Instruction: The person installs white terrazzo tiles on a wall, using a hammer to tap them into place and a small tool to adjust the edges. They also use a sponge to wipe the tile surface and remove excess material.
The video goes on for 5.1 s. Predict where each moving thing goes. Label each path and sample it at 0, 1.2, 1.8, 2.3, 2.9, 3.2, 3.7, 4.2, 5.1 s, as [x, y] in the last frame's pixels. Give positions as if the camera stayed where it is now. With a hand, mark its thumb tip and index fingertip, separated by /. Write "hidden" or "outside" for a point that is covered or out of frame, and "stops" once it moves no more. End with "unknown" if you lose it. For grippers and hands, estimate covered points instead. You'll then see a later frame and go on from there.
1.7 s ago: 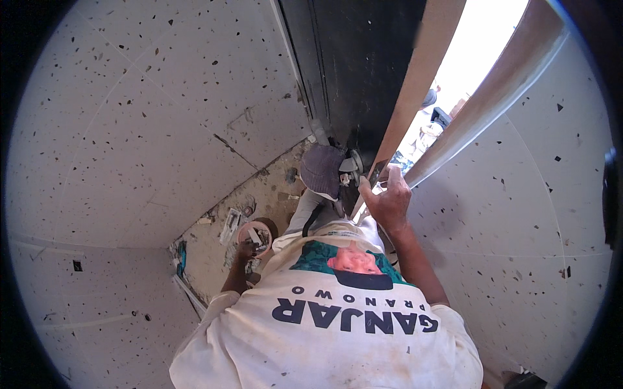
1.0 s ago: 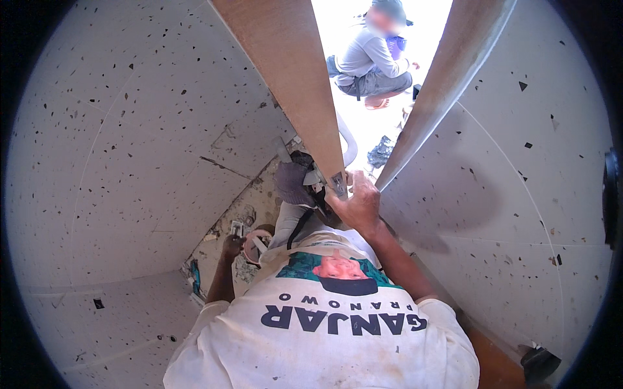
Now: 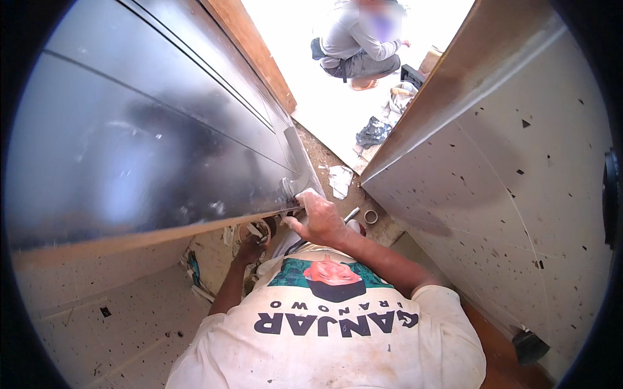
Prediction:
black door with wooden edge: [165, 141] [342, 120] stops
small putty knife: [256, 236] [266, 180] [260, 188] [247, 153] [307, 72] [345, 74] [382, 121] [389, 132] hidden
left hand: [267, 247]/[260, 237] [274, 179]/[268, 175] [266, 187]/[263, 184] [252, 148]/[250, 152] [312, 74]/[311, 74] [350, 77]/[347, 77] [385, 126]/[382, 122] [390, 137]/[390, 131] [445, 140]/[452, 145]
right hand: [290, 218]/[299, 199] [316, 130]/[320, 134] [342, 135]/[346, 137] [361, 134]/[363, 139] [383, 147]/[381, 151] [387, 157]/[384, 162] [418, 175]/[418, 181] [446, 163]/[453, 170] [442, 147]/[443, 148]

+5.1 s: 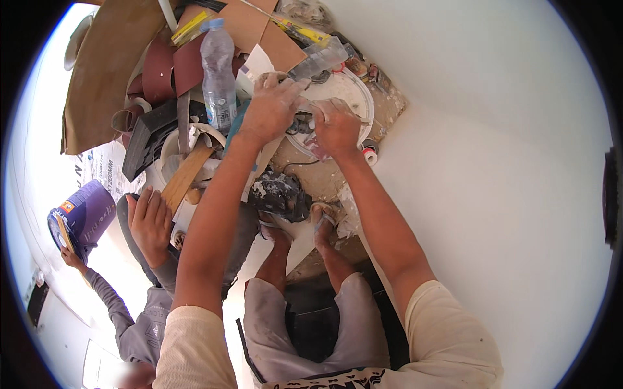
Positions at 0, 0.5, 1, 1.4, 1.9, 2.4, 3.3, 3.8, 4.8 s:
small putty knife: hidden hidden [264, 74] [262, 54] hidden hidden hidden hidden hidden
white cardboard piece: [326, 105] [331, 112] [323, 117] [337, 129] [373, 158] [427, 185] [418, 238] [421, 315] outside
white and blue cardboard sheet: [258, 73] [259, 87] [259, 104] [250, 101] [254, 107] [266, 108] [277, 79] [260, 91] [280, 85]
left hand: [298, 101]/[307, 79] [305, 93]/[308, 76] [283, 84]/[282, 74] [272, 63]/[268, 49] [268, 73]/[270, 54] [302, 119]/[293, 82] [252, 119]/[249, 114] [235, 126]/[228, 120] outside
right hand: [316, 109]/[317, 105] [317, 109]/[319, 104] [318, 113]/[320, 112] [354, 127]/[351, 130] [420, 173]/[413, 177] [455, 205]/[446, 206] [460, 239]/[449, 245] [460, 310]/[452, 310] outside

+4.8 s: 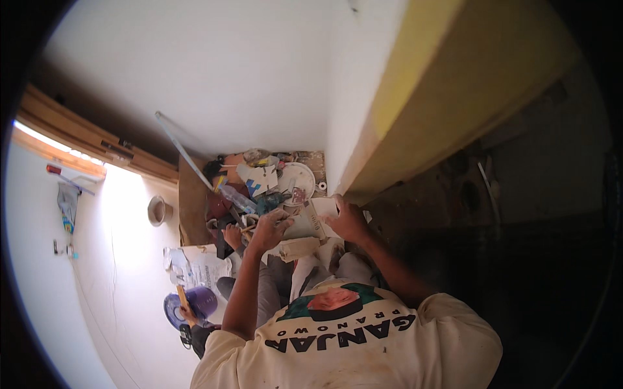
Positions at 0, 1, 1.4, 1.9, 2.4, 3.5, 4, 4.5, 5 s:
white cardboard piece: [311, 226] [422, 235] [467, 216] [483, 204] [488, 144] [515, 201] [522, 216] [515, 217] [510, 220]
left hand: [291, 223]/[288, 220] [431, 219]/[429, 218] [485, 200]/[481, 203] [501, 197]/[498, 201] [505, 139]/[500, 139] [516, 198]/[515, 197] [522, 214]/[526, 217] [518, 214]/[516, 220] [518, 218]/[517, 219]
right hand: [325, 219]/[334, 199] [441, 225]/[443, 223] [489, 211]/[490, 213] [505, 206]/[502, 211] [533, 203]/[528, 209] [517, 204]/[517, 208] [521, 217]/[518, 224] [514, 217]/[512, 223] [504, 229]/[501, 235]

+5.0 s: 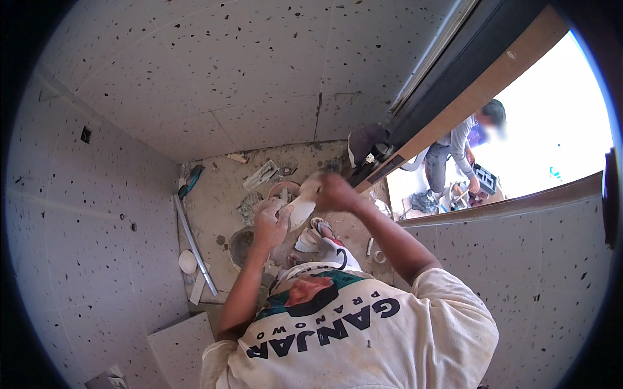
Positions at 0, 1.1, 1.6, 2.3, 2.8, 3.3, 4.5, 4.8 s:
black door with wooden edge: [467, 83] [480, 96] [473, 190] stops
white cardboard piece: [302, 206] [317, 214] [371, 185] [385, 178] [396, 157] [375, 152] [395, 166] [392, 165]
left hand: [289, 207]/[284, 207] [311, 206]/[310, 202] [363, 180]/[363, 176] [387, 175]/[385, 174] [395, 154]/[393, 156] [378, 144]/[379, 148] [326, 178]/[322, 179] [325, 184]/[321, 186]
right hand: [314, 192]/[313, 184] [396, 163]/[397, 156] [377, 177]/[378, 173] [396, 183]/[391, 174] [397, 155]/[399, 152] [381, 146]/[382, 146] [397, 165]/[403, 161] [393, 165]/[399, 162]

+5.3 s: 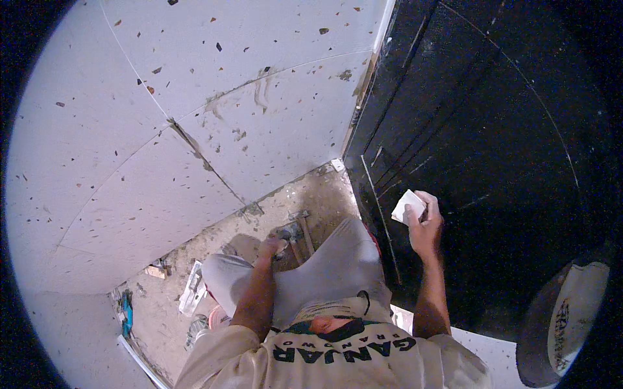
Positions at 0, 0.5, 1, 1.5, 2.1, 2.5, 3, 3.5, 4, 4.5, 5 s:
small putty knife: [281, 246] [337, 150] [372, 107] [384, 103] [378, 102] [369, 100] [366, 98] [367, 100] [368, 99] [371, 104] [371, 108]
white cardboard piece: [408, 207] [405, 208] [400, 207] [393, 206] [392, 197] [400, 198] [394, 137] [379, 84] [384, 99] [387, 103] [387, 70]
left hand: [283, 242]/[278, 245] [335, 162]/[335, 157] [369, 99]/[376, 109] [380, 91]/[386, 99] [375, 90]/[378, 94] [366, 90]/[370, 94] [365, 89]/[367, 93] [365, 88]/[369, 92] [372, 89]/[374, 92] [376, 101]/[376, 102] [372, 95]/[374, 99]
right hand: [411, 207]/[418, 193] [406, 207]/[412, 194] [403, 207]/[409, 196] [395, 205]/[403, 194] [393, 196]/[401, 187] [401, 197]/[410, 188] [402, 139]/[407, 129] [391, 82]/[387, 76] [393, 100]/[388, 94] [386, 106]/[391, 102] [386, 74]/[388, 74]

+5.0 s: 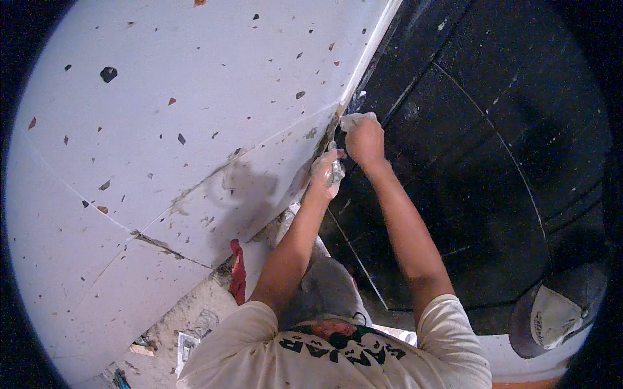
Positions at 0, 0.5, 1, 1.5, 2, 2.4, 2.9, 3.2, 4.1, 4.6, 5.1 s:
small putty knife: [336, 163] [337, 160] [341, 163] [341, 164] [337, 163] [338, 162] [341, 162] [332, 157] [336, 181] [345, 150] [344, 158]
white cardboard piece: [351, 122] [346, 109] [347, 107] [345, 110] [344, 109] [342, 109] [342, 108] [341, 107] [344, 114] stops
left hand: [337, 149]/[337, 152] [338, 150]/[340, 151] [339, 151]/[343, 153] [340, 151]/[343, 155] [337, 156]/[342, 156] [339, 151]/[343, 153] [342, 154]/[344, 157] [333, 148]/[338, 151] [335, 187]/[328, 188] [293, 168]/[287, 133] [279, 165]/[284, 135]
right hand: [352, 127]/[353, 125] [351, 114]/[354, 115] [348, 113]/[352, 114] [346, 111]/[349, 114] [341, 111]/[344, 114] [344, 110]/[352, 114] [343, 109]/[346, 112] [341, 109]/[351, 107] [340, 189]/[342, 181] [348, 159]/[353, 152] [347, 168]/[353, 162]

